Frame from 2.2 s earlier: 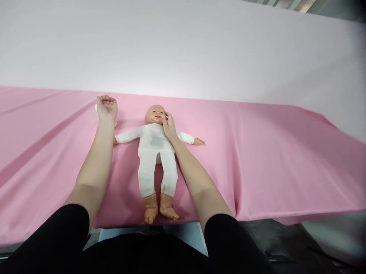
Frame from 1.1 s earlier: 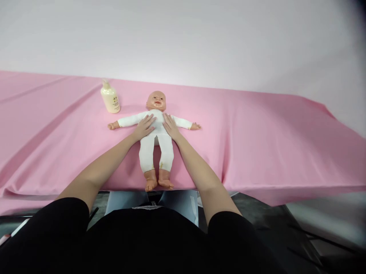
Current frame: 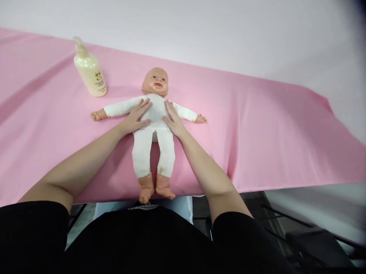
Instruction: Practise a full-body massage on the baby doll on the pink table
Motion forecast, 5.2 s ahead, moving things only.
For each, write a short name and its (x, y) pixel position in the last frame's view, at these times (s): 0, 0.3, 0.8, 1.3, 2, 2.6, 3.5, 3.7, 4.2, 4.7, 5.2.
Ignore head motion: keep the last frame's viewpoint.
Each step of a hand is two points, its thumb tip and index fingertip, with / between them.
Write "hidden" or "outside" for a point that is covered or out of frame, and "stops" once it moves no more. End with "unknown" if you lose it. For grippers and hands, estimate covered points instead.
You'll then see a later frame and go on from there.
left hand: (152, 121)/(152, 102) (154, 129)/(157, 106) (154, 120)/(157, 114) (152, 118)/(153, 117) (151, 119)/(156, 110) (150, 116)/(153, 104) (144, 109)/(143, 100) (143, 109)/(142, 100) (140, 108)/(138, 99) (137, 109)/(139, 103) (138, 109)/(140, 104)
right hand: (162, 116)/(163, 100) (155, 127)/(155, 104) (158, 115)/(153, 111) (161, 118)/(166, 129) (153, 126)/(152, 122) (155, 119)/(155, 104) (164, 111)/(166, 102) (167, 109)/(170, 102) (172, 110)/(181, 103) (173, 112)/(171, 109) (171, 111)/(171, 117)

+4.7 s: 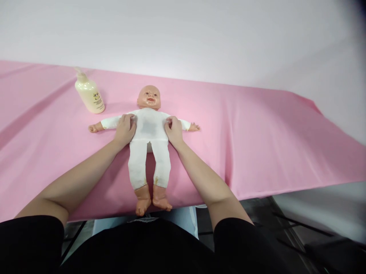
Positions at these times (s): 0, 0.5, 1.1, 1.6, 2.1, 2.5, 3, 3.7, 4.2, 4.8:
left hand: (134, 122)/(135, 117) (134, 122)/(136, 118) (133, 123)/(135, 118) (133, 123)/(135, 118) (134, 123)/(135, 118) (135, 124)/(137, 119) (134, 125)/(135, 132) (134, 126)/(131, 123) (134, 126)/(131, 122) (134, 125)/(127, 109)

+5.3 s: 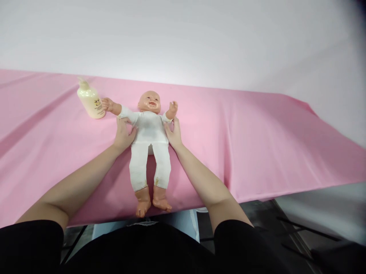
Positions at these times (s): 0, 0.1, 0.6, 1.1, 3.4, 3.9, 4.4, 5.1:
left hand: (137, 127)/(130, 123) (135, 126)/(129, 123) (132, 124)/(120, 108) (127, 129)/(134, 114) unknown
right hand: (164, 122)/(168, 114) (162, 124)/(166, 114) (170, 120)/(176, 110) (166, 127)/(159, 119) (168, 120)/(170, 112) (171, 120)/(173, 117) (162, 124)/(165, 116) (161, 126)/(163, 118)

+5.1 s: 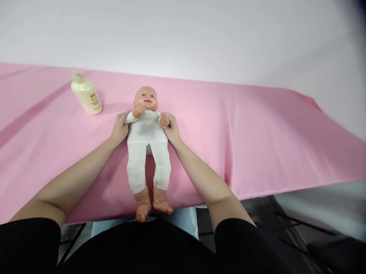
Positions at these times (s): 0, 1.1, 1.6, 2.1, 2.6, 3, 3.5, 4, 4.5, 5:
right hand: (160, 122)/(162, 114) (165, 121)/(162, 112) (166, 117)/(169, 110) (164, 119)/(165, 112) (162, 120)/(163, 111) (170, 115)/(171, 112) (165, 122)/(161, 114) (166, 117)/(166, 114) (168, 116)/(173, 107) (165, 120)/(163, 112)

